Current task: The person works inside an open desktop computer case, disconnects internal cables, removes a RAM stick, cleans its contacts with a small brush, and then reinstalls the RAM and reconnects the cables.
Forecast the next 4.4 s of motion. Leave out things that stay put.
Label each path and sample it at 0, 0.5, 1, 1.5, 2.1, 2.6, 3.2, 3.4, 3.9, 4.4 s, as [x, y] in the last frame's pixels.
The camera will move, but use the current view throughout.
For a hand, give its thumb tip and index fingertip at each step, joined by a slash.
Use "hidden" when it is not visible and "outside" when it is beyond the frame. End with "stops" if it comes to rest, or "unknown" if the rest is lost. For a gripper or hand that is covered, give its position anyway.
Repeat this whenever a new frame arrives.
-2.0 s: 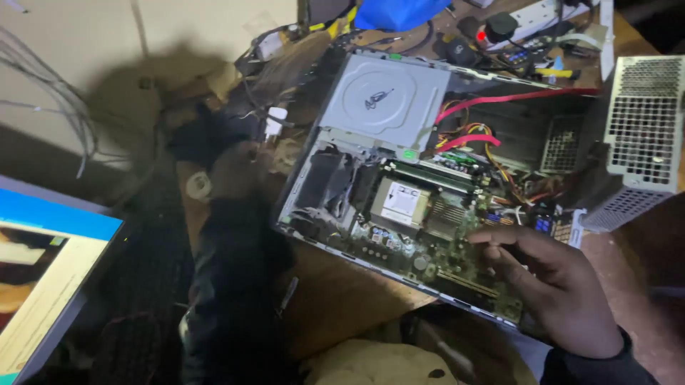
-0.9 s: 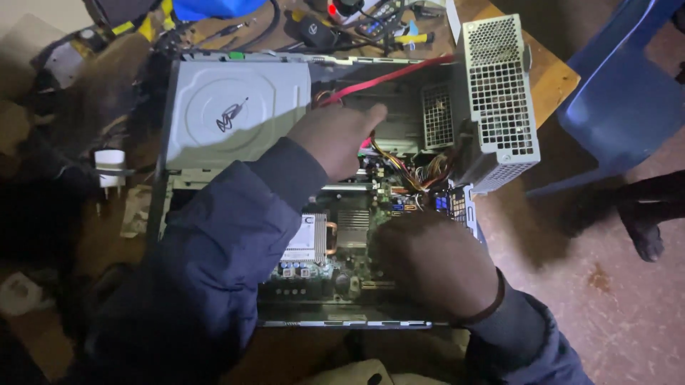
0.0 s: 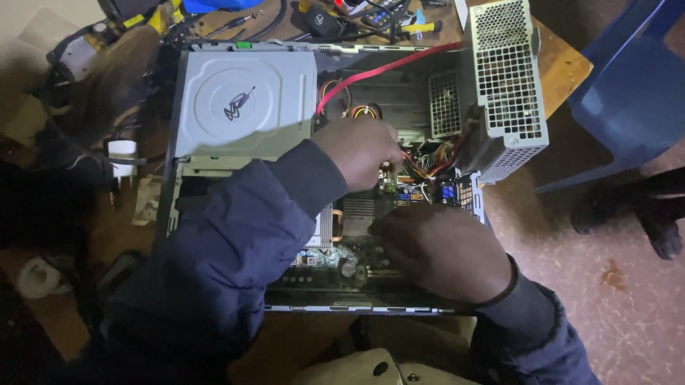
left hand: [365, 161]/[393, 176] [369, 170]/[384, 182] [360, 165]/[387, 179] [363, 160]/[387, 179] [368, 165]/[361, 174] [369, 170]/[367, 173] [368, 166]/[370, 170] [370, 168]/[371, 174] [369, 164]/[374, 168] [367, 162]/[378, 168]
right hand: [381, 245]/[375, 238] [386, 248]/[377, 240] [385, 243]/[386, 245] [390, 241]/[390, 243] [403, 221]/[393, 190] [408, 218]/[387, 185] [406, 219]/[389, 190] [404, 218]/[387, 182] [390, 219]/[386, 184] [389, 211]/[388, 192]

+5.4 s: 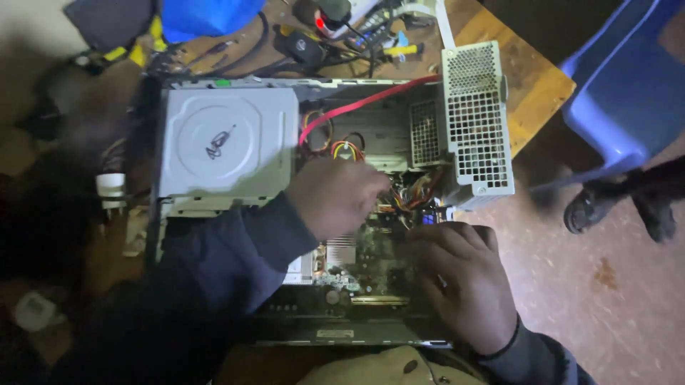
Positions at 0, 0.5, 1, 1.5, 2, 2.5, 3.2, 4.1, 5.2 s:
red SATA cable: [306, 130] [340, 109] [326, 114] [323, 119] [322, 124] [295, 161] [295, 161] [295, 161] [342, 137]
multicolored power cable bundle with white connector: [405, 198] [385, 192] [356, 168] [355, 178] [354, 182] [365, 190] [365, 190] [365, 190] [373, 176]
left hand: [356, 195]/[357, 206] [337, 171]/[354, 138] [311, 164]/[353, 145] [319, 163]/[335, 158] [320, 162]/[332, 160] [253, 265]/[245, 292] [281, 234]/[277, 250] [308, 170]/[296, 184] [323, 140]/[327, 126]
right hand: [420, 272]/[398, 252] [403, 266]/[382, 258] [362, 235]/[361, 238] [365, 259]/[357, 249] [358, 249]/[339, 238] [368, 246]/[333, 217] [366, 247]/[334, 208] [362, 249]/[330, 218] [356, 247]/[327, 230]

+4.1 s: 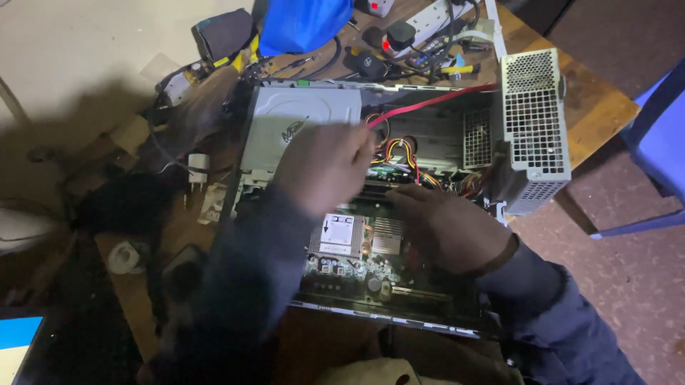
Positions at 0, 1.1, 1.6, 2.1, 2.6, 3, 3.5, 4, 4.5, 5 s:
red SATA cable: [375, 122] [398, 132] [422, 158] [420, 165] [421, 166] [421, 166] [422, 164] [415, 154] [389, 145] [389, 145]
multicolored power cable bundle with white connector: [423, 175] [423, 172] [435, 175] [436, 185] [441, 190] [439, 188] [439, 189] [442, 192] [462, 195] [462, 197]
left hand: [370, 146]/[357, 160] [380, 136]/[386, 123] [383, 166]/[405, 166] [385, 159]/[411, 169] [390, 164]/[413, 168] [388, 167]/[408, 165] [387, 164]/[410, 164] [399, 143]/[426, 135] [443, 215]/[437, 199] [450, 220]/[431, 208]
right hand: [409, 229]/[382, 198] [404, 222]/[379, 205] [425, 249]/[410, 206] [419, 266]/[415, 263] [417, 263]/[404, 252] [420, 260]/[398, 246] [427, 256]/[403, 244] [418, 266]/[411, 260] [422, 267]/[418, 259] [423, 264]/[425, 264]

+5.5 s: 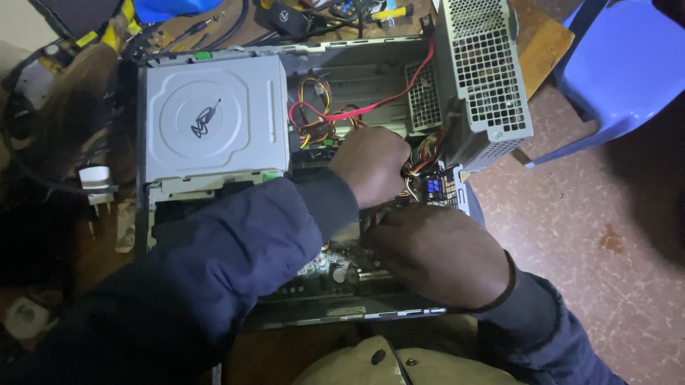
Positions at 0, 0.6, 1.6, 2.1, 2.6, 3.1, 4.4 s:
red SATA cable: [325, 118] [325, 118] [325, 118] [323, 115] [376, 100] [361, 102] [339, 56]
multicolored power cable bundle with white connector: [416, 166] [420, 162] [414, 160] [416, 163] [403, 160] [407, 131] [390, 163]
left hand: [386, 173]/[380, 171] [394, 177]/[387, 175] [379, 173]/[377, 169] [399, 187]/[379, 152] [400, 142]/[398, 149] [357, 71]/[368, 90] [354, 123]/[353, 106]
right hand: [382, 253]/[371, 246] [376, 251]/[386, 252] [385, 255]/[364, 245] [380, 256]/[374, 250] [470, 227]/[441, 211] [395, 137]/[408, 102] [459, 148]/[524, 80]

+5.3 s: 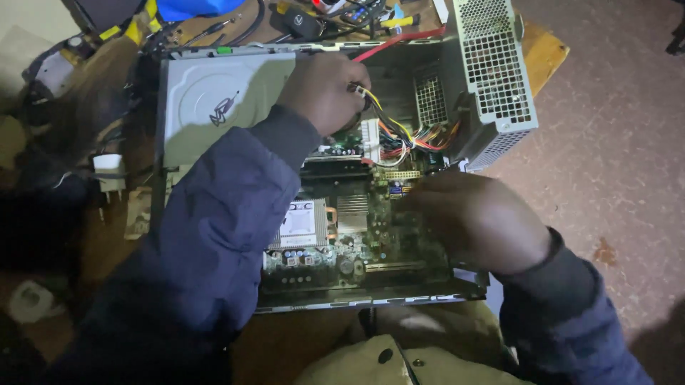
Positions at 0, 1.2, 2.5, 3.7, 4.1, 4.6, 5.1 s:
red SATA cable: [359, 59] [368, 49] [372, 50] [367, 51] [308, 102] stops
multicolored power cable bundle with white connector: [398, 139] [407, 110] [412, 110] [409, 116] [414, 159] stops
left hand: [359, 96]/[365, 87] [386, 108]/[414, 80] [372, 100]/[409, 61] [376, 107]/[406, 72] [378, 163]/[400, 132] [317, 105]/[302, 136] [311, 194]/[293, 211]
right hand: [431, 216]/[394, 208] [392, 188]/[378, 170] [366, 274]/[385, 262] [374, 255]/[354, 238] [372, 261]/[368, 249] [386, 231]/[378, 206] [394, 226]/[369, 202]

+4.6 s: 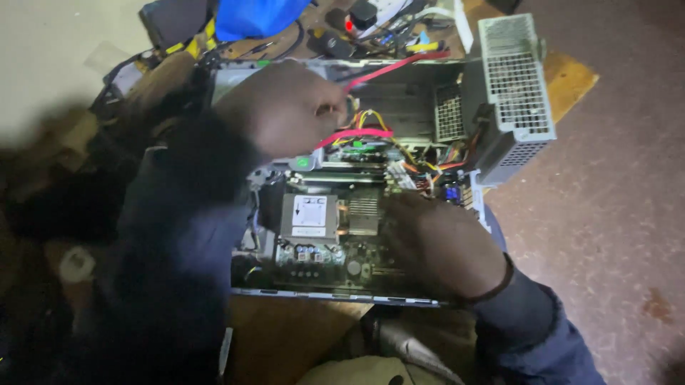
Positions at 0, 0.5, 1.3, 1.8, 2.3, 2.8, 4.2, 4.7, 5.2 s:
left hand: [330, 110]/[315, 136] [319, 190]/[303, 207] [323, 187]/[295, 177] [321, 191]/[301, 207] [307, 192]/[300, 212] [307, 190]/[303, 205] [309, 183]/[292, 218] [304, 188]/[290, 206] [306, 186]/[296, 207]
right hand: [388, 234]/[382, 210] [398, 232]/[375, 206] [402, 219]/[393, 221] [402, 216]/[385, 217] [405, 234]/[390, 216] [402, 210]/[393, 194] [363, 181]/[356, 177] [354, 171]/[354, 178] [347, 176]/[345, 179]

